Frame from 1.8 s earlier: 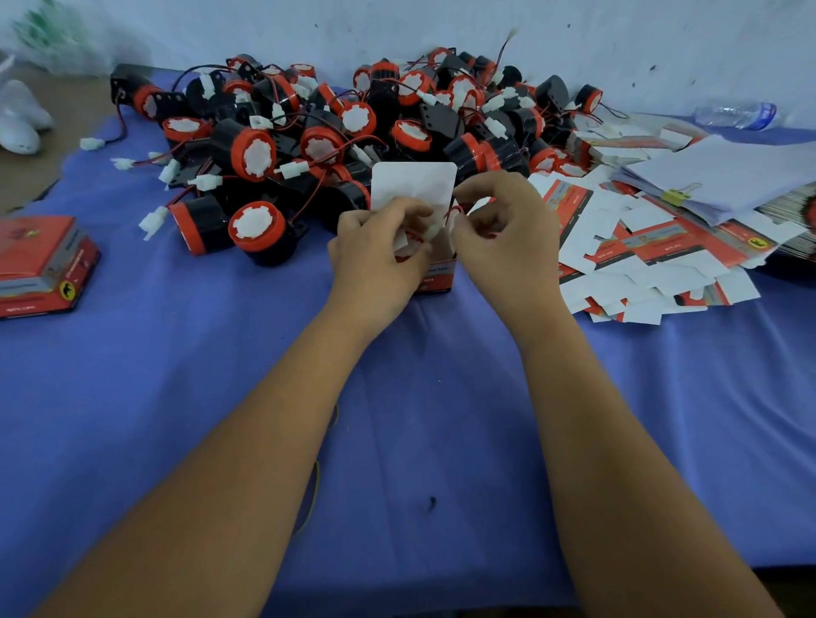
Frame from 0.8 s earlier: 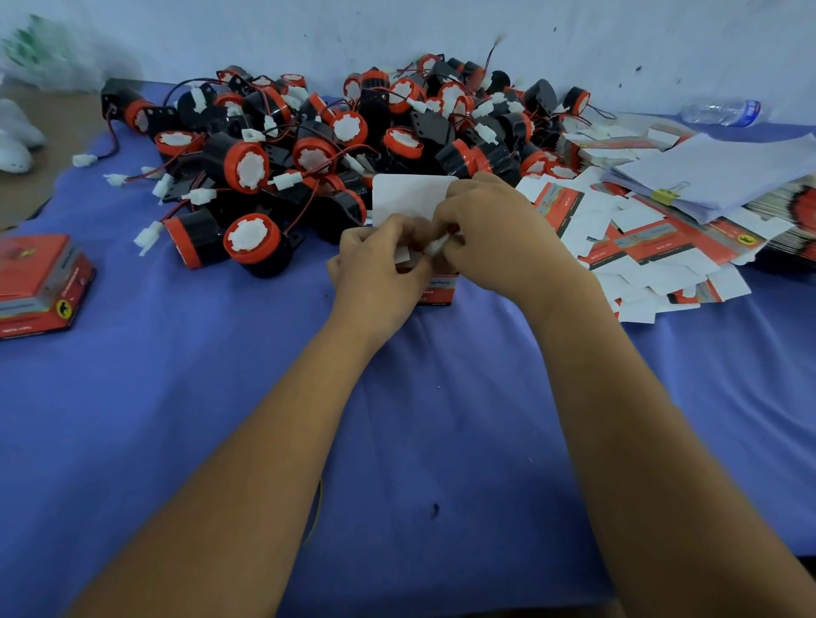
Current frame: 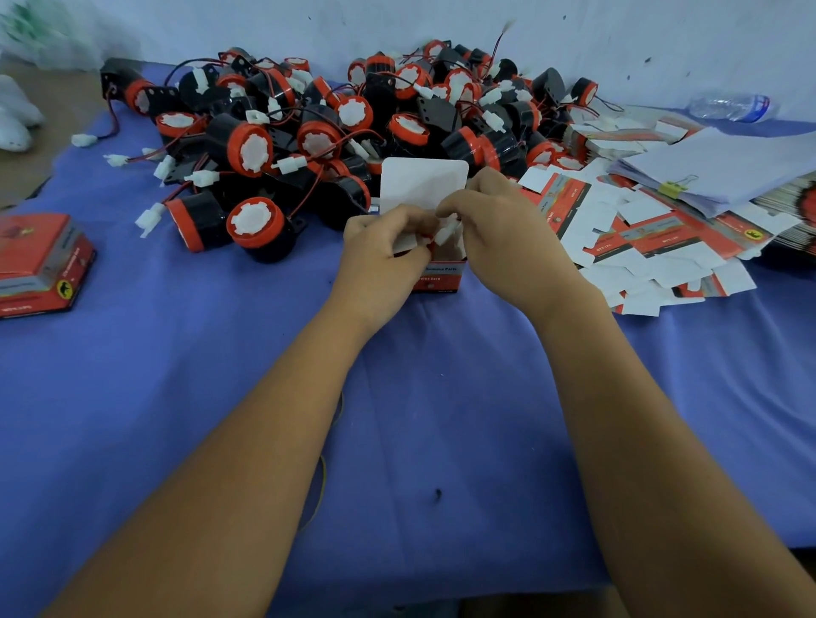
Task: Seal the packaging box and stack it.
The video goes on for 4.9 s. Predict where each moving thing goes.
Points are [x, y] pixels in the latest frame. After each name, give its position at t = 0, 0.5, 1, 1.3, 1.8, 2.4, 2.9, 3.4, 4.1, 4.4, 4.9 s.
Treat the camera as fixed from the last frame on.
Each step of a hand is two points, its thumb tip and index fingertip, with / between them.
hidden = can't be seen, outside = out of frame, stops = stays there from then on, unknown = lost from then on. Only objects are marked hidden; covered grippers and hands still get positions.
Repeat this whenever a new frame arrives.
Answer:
left hand: [424, 246]/[439, 224] [423, 245]/[408, 204] [423, 246]/[433, 231] [419, 253]/[433, 250] [449, 231]/[451, 229] [437, 236]/[441, 240] [437, 237]/[439, 245] [415, 238]/[420, 211] [410, 227]/[435, 231] [413, 233]/[431, 216] [391, 203]/[358, 177]
right hand: [473, 214]/[441, 207] [460, 218]/[455, 209] [480, 225]/[449, 221] [469, 230]/[448, 232] [456, 240]/[447, 197] [458, 249]/[443, 236] [457, 221]/[441, 214] [457, 220]/[435, 186] [471, 224]/[452, 219] [438, 228]/[452, 207] [432, 235]/[427, 204]

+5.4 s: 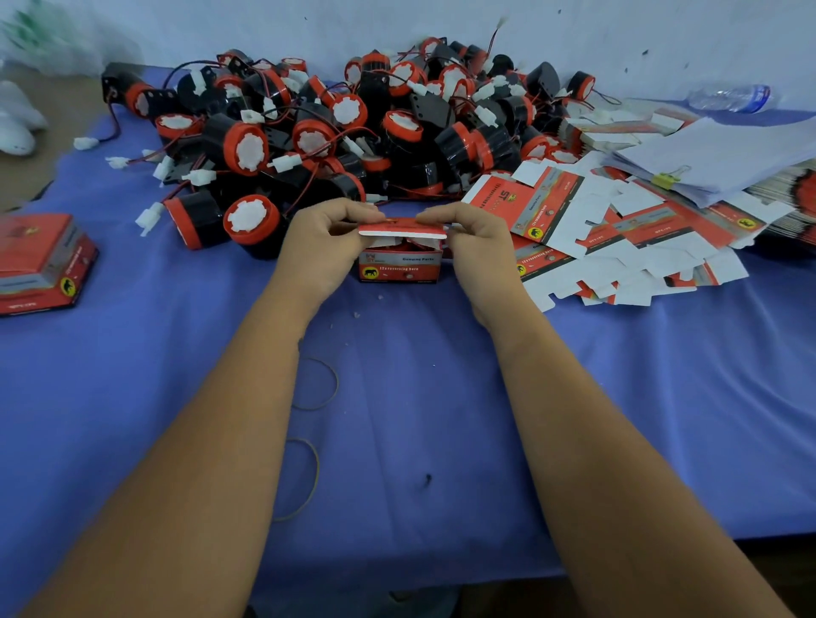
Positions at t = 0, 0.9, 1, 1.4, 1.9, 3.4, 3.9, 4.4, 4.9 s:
red packaging box: [400, 252] [398, 247] [397, 248] [397, 250] [393, 252] [394, 253] [392, 250] [394, 249] [384, 248]
left hand: [371, 226]/[387, 215] [385, 261]/[385, 221] [384, 258]/[383, 222] [384, 244]/[381, 220] [381, 235]/[380, 218] [363, 259]/[388, 228] [366, 266]/[383, 245] [376, 255]/[380, 205] [382, 269]/[385, 220]
right hand: [442, 239]/[417, 221] [413, 253]/[412, 219] [414, 249]/[412, 222] [417, 235]/[411, 217] [416, 231]/[411, 219] [424, 277]/[411, 229] [415, 268]/[408, 252] [439, 258]/[423, 200] [394, 267]/[396, 221]

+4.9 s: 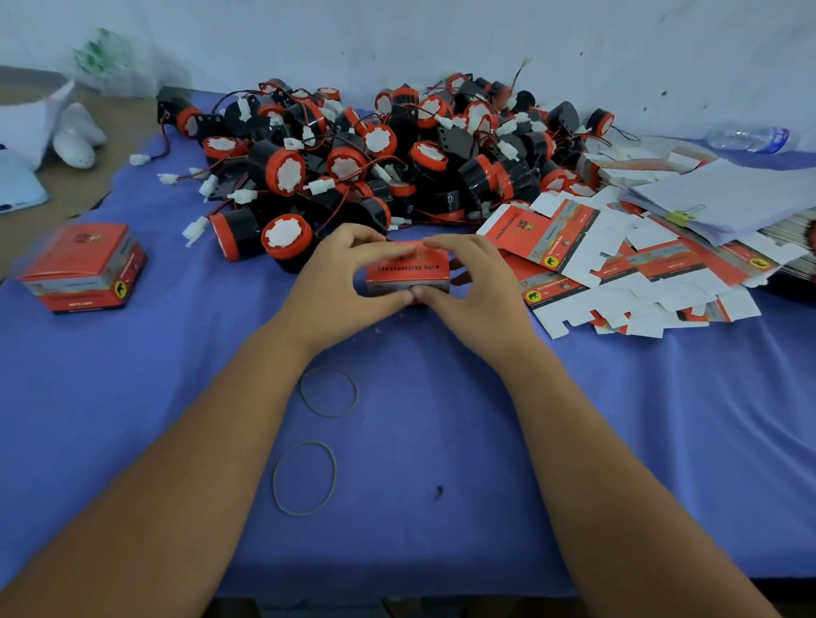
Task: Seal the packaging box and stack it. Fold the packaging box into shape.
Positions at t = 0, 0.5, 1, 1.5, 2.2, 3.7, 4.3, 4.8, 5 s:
red packaging box: [408, 269] [176, 167] [73, 212] [68, 224] stops
red and white foldable packaging box: [557, 236] [557, 236] [557, 236] [557, 236] [519, 241] [405, 224] [413, 215] [437, 242] [432, 238]
left hand: [405, 288]/[410, 243] [182, 182]/[137, 124] [106, 213]/[47, 199] [395, 226]/[411, 227] [407, 255]/[428, 256] [374, 206]/[384, 173] [394, 216]/[405, 183] [419, 215]/[430, 187] [413, 203]/[421, 181]
right hand: [417, 287]/[421, 244] [229, 237]/[225, 162] [268, 273]/[250, 225] [470, 245]/[473, 214] [497, 268]/[528, 259] [381, 260]/[406, 220] [430, 237]/[416, 244] [443, 224]/[426, 221] [429, 220]/[413, 219]

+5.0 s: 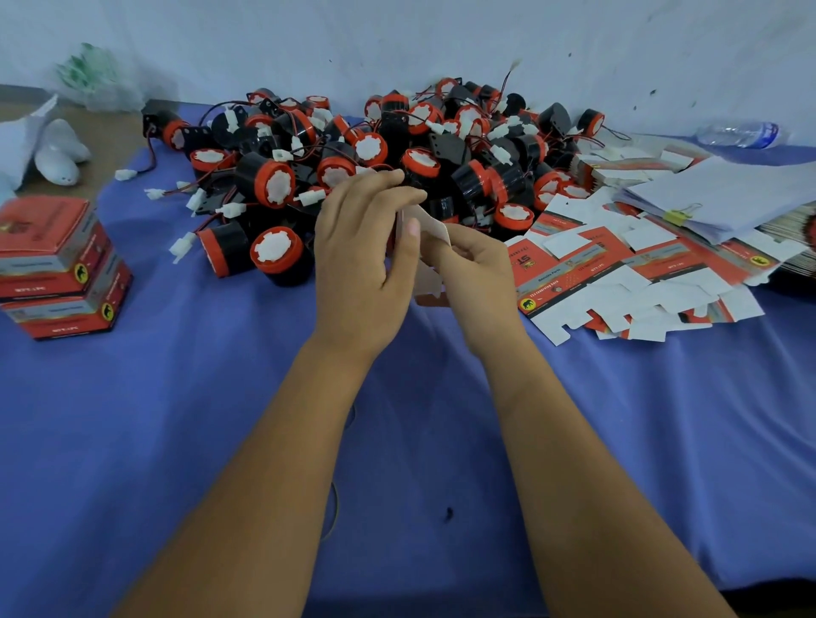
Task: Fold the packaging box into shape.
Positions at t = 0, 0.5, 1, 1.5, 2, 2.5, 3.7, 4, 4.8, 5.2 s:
red and white foldable packaging box: [427, 248] [425, 250] [473, 248] [408, 219] [411, 222] [418, 232] [416, 253] stops
left hand: [406, 213]/[414, 190] [438, 265]/[441, 215] [446, 292]/[451, 197] [398, 230]/[388, 196] [398, 230]/[363, 183] [411, 265]/[386, 201] [385, 233]/[375, 187] [392, 245]/[372, 189] [399, 242]/[404, 197] [383, 231]/[405, 219]
right hand: [423, 230]/[406, 229] [450, 265]/[432, 265] [506, 237]/[504, 236] [435, 241]/[452, 201] [428, 232]/[444, 198] [434, 235]/[436, 205] [446, 233]/[439, 203] [448, 237]/[443, 204] [449, 232]/[467, 203] [445, 229]/[440, 250]

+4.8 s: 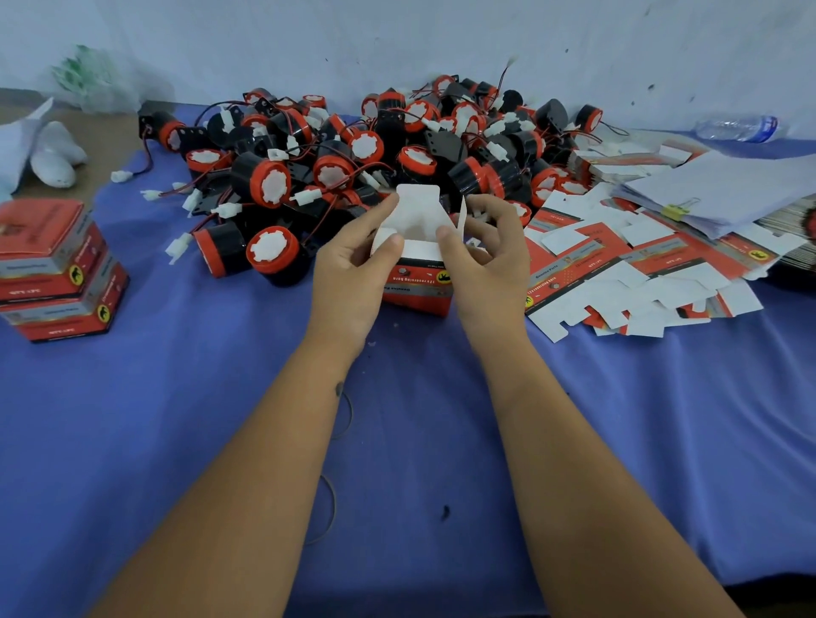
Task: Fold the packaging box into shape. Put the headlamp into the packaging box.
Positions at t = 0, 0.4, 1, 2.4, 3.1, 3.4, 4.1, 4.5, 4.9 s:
red and white foldable packaging box: [417, 255] [413, 257] [413, 269] [428, 219] [390, 271] [398, 269] [399, 264] stops
left hand: [395, 239]/[398, 195] [379, 229]/[400, 216] [375, 234]/[397, 233] [369, 222]/[350, 181] [362, 224]/[384, 217] [370, 226]/[383, 228] [365, 223]/[385, 227] [353, 208]/[360, 207] [368, 225]/[370, 227]
right hand: [445, 229]/[462, 200] [441, 226]/[436, 248] [444, 236]/[423, 234] [474, 247]/[466, 208] [411, 240]/[389, 247] [491, 217]/[491, 196] [482, 222]/[519, 204] [509, 219]/[543, 208] [497, 206]/[505, 215]

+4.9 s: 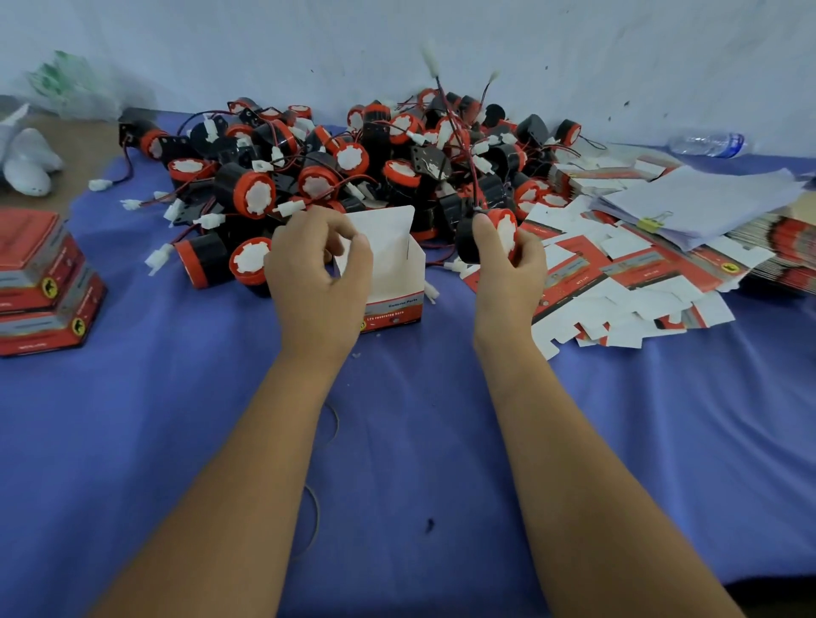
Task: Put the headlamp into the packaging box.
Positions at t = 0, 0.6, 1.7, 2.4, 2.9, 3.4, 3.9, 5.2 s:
red and white foldable packaging box: [386, 274] [383, 282] [388, 264] [422, 219] [393, 271] stops
black and red wired headlamp: [490, 236] [403, 247] [403, 271] [397, 275] [393, 278] [401, 279] stops
left hand: [353, 237]/[354, 240] [375, 266]/[377, 231] [360, 286]/[376, 229] [387, 275]/[384, 237] [377, 276]/[389, 249] [372, 264]/[374, 260] [365, 266]/[374, 260] [365, 270]/[383, 250]
right hand: [480, 219]/[488, 228] [383, 264]/[416, 221] [401, 277]/[399, 261] [351, 234]/[355, 239] [381, 256]/[390, 259] [413, 235]/[420, 229] [422, 250]/[425, 238] [420, 262]/[415, 268]

